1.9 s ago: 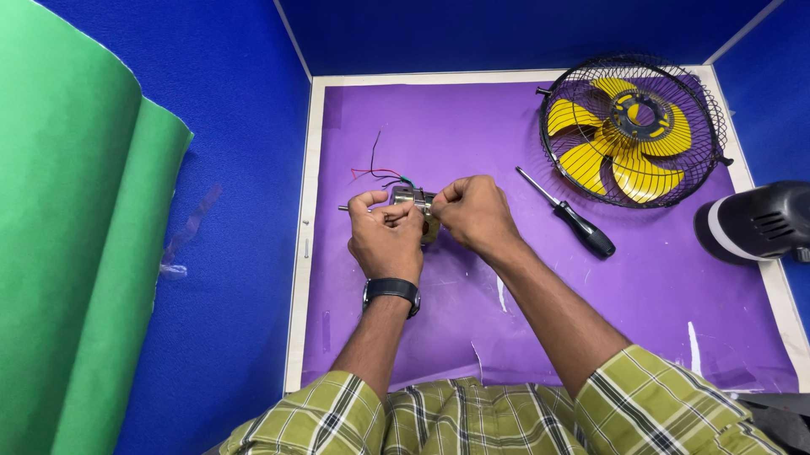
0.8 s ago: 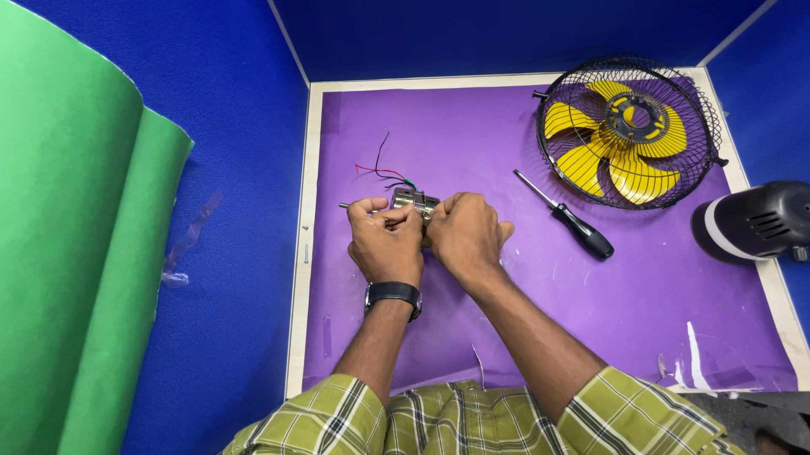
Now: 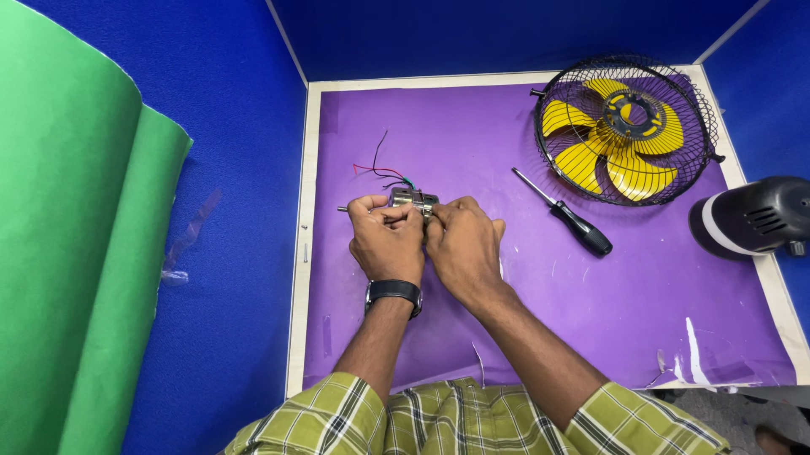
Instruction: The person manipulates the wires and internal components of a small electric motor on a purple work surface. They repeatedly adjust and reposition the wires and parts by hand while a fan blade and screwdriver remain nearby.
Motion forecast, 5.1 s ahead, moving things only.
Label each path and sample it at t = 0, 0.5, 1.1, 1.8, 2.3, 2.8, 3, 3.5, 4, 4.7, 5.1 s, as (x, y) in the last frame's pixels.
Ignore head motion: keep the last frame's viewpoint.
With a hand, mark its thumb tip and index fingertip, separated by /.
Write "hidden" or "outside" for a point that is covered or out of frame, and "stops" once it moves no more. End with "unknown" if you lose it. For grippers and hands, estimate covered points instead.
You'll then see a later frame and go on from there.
right hand: (432, 221)/(429, 218) (435, 210)/(434, 212) (436, 213)/(434, 213) (438, 215)/(435, 181) (436, 205)/(427, 192) (432, 193)/(426, 192) (431, 191)/(426, 192) (431, 204)/(425, 192) (433, 204)/(439, 195) (437, 207)/(438, 215) (442, 199)/(438, 203)

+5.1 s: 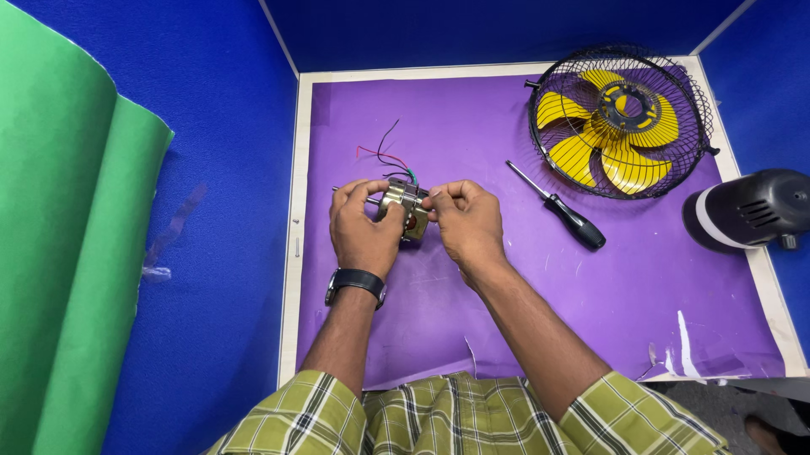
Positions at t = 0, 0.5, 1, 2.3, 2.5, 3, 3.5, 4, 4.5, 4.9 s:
thin silver bolt: hidden hidden hidden hidden hidden (312, 209) (375, 200) (378, 212) hidden hidden
left hand: (394, 201)/(385, 185) (388, 199)/(386, 196) (314, 254)/(300, 254) (314, 245)/(307, 248) (310, 247)/(308, 250) (319, 209)/(318, 205) (367, 196)/(358, 181) (369, 216)/(370, 212) (376, 205)/(372, 186) (378, 211)/(377, 201)

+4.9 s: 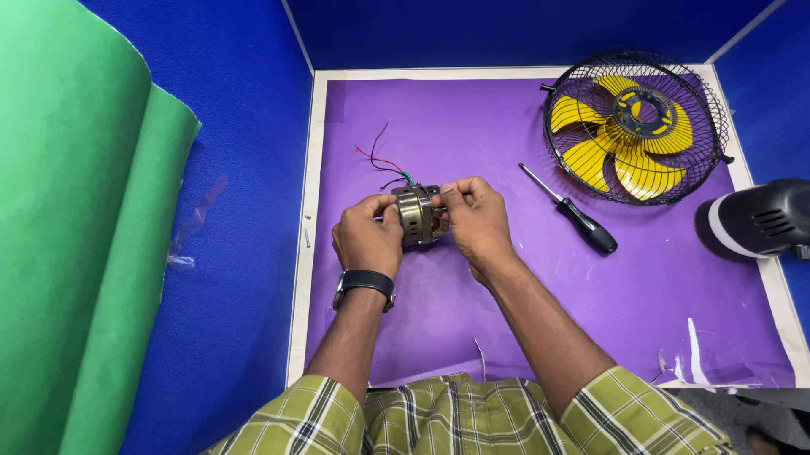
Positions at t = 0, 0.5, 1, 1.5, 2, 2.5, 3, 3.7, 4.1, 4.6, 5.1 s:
left hand: (392, 207)/(392, 197) (398, 215)/(394, 215) (401, 222)/(397, 208) (397, 213)/(395, 211) (389, 215)/(383, 216) (387, 215)/(383, 222) (399, 212)/(391, 217) (390, 208)/(394, 212) (383, 207)/(390, 218) (390, 214)/(397, 216) (389, 211)/(393, 208)
right hand: (445, 187)/(442, 193) (447, 183)/(444, 190) (447, 183)/(443, 189) (447, 182)/(444, 189) (448, 182)/(445, 189) (447, 180)/(444, 186) (448, 181)/(445, 189) (427, 194)/(427, 192) (424, 193)/(425, 196) (428, 189)/(431, 191) (433, 191)/(434, 196)

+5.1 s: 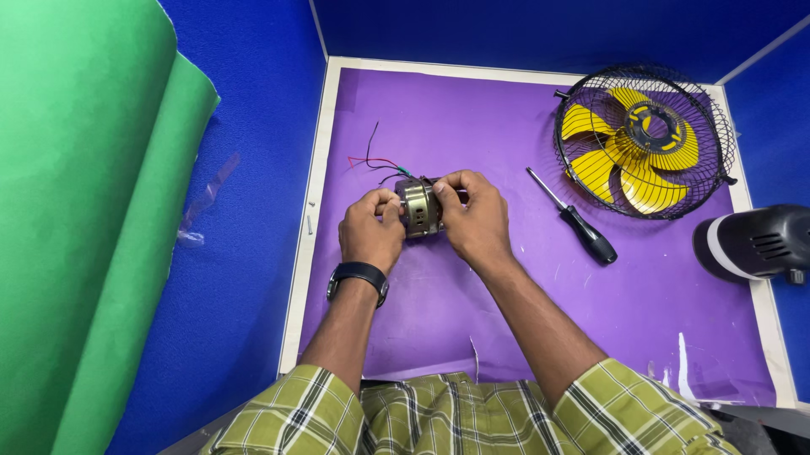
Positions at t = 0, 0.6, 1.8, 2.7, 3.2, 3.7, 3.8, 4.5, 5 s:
left hand: (394, 203)/(399, 200) (364, 193)/(366, 195) (429, 210)/(424, 193) (423, 205)/(419, 191) (430, 206)/(422, 186) (397, 199)/(383, 178) (406, 202)/(386, 189) (416, 230)/(420, 184) (411, 212)/(386, 184)
right hand: (441, 185)/(441, 191) (481, 184)/(475, 188) (433, 196)/(433, 205) (450, 202)/(449, 198) (444, 185)/(443, 188) (428, 186)/(424, 179) (427, 186)/(416, 175) (445, 203)/(436, 172) (439, 195)/(442, 188)

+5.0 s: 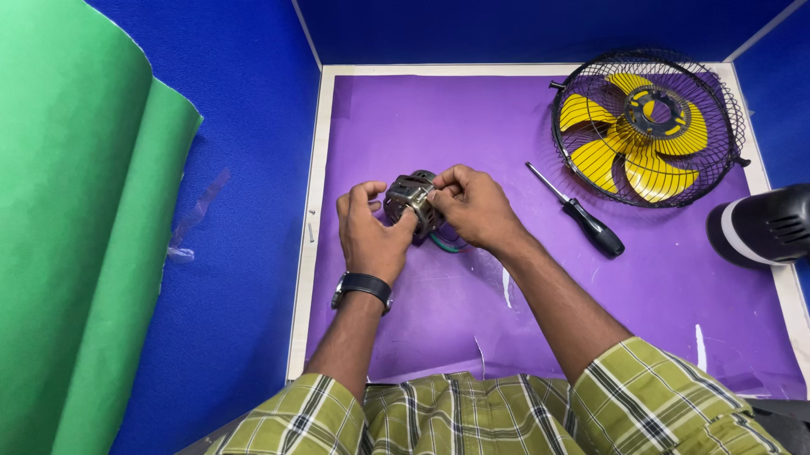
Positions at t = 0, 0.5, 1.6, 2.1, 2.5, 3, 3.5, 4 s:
left hand: (407, 215)/(381, 189) (414, 207)/(402, 185) (424, 208)/(412, 197) (405, 195)/(389, 193) (418, 197)/(397, 196) (424, 197)/(405, 194) (429, 203)/(403, 192) (428, 203)/(407, 193)
right hand: (434, 196)/(437, 190) (421, 196)/(430, 205) (470, 188)/(464, 193) (464, 191)/(462, 188) (439, 183)/(440, 166) (435, 188)/(446, 168) (440, 186)/(444, 173) (435, 191)/(434, 182)

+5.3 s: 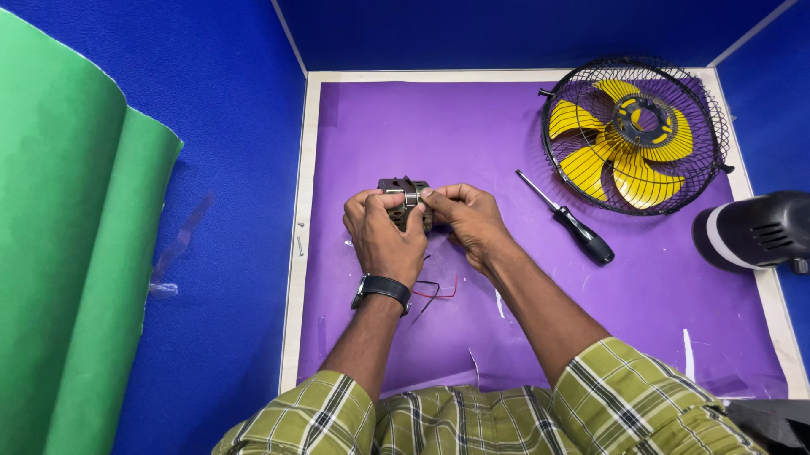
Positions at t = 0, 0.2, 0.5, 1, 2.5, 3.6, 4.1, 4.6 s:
right hand: (425, 193)/(431, 199) (426, 193)/(432, 207) (428, 187)/(432, 208) (419, 177)/(431, 199) (440, 192)/(439, 206) (471, 177)/(466, 180) (439, 183)/(446, 166) (442, 193)/(456, 179)

